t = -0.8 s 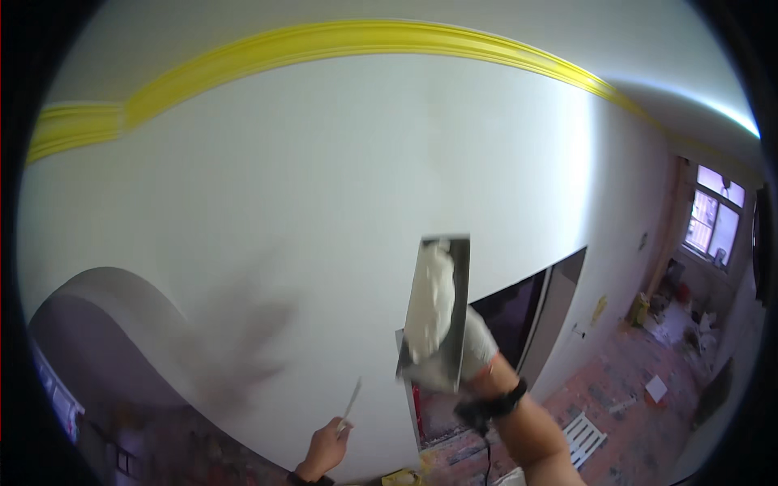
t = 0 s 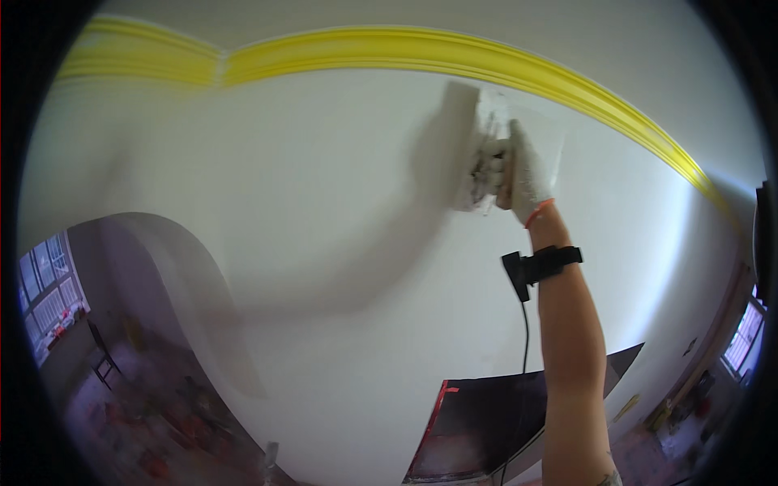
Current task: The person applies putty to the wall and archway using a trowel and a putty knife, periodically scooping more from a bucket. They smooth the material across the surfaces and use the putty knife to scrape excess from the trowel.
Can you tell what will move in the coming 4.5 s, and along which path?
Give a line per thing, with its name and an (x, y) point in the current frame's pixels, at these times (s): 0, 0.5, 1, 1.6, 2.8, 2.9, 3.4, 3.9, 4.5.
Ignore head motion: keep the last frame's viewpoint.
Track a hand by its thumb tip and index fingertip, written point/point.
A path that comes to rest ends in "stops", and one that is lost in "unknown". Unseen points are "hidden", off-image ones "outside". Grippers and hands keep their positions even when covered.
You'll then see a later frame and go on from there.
rectangular steel trowel: (484, 151) (446, 182) (558, 205) (604, 214) (372, 151) (419, 168) (363, 163) (323, 155) (570, 181)
small putty knife: (270, 460) (377, 473) (412, 466) (390, 471) outside outside outside outside (358, 473)
left hand: (318, 468)/(308, 458) outside outside outside outside outside outside outside outside
right hand: (517, 121)/(490, 152) (449, 152)/(433, 179) (546, 198)/(540, 194) (601, 202)/(589, 207) (354, 152)/(361, 147) (407, 157)/(407, 162) (341, 162)/(350, 160) (299, 160)/(303, 158) (568, 171)/(560, 184)

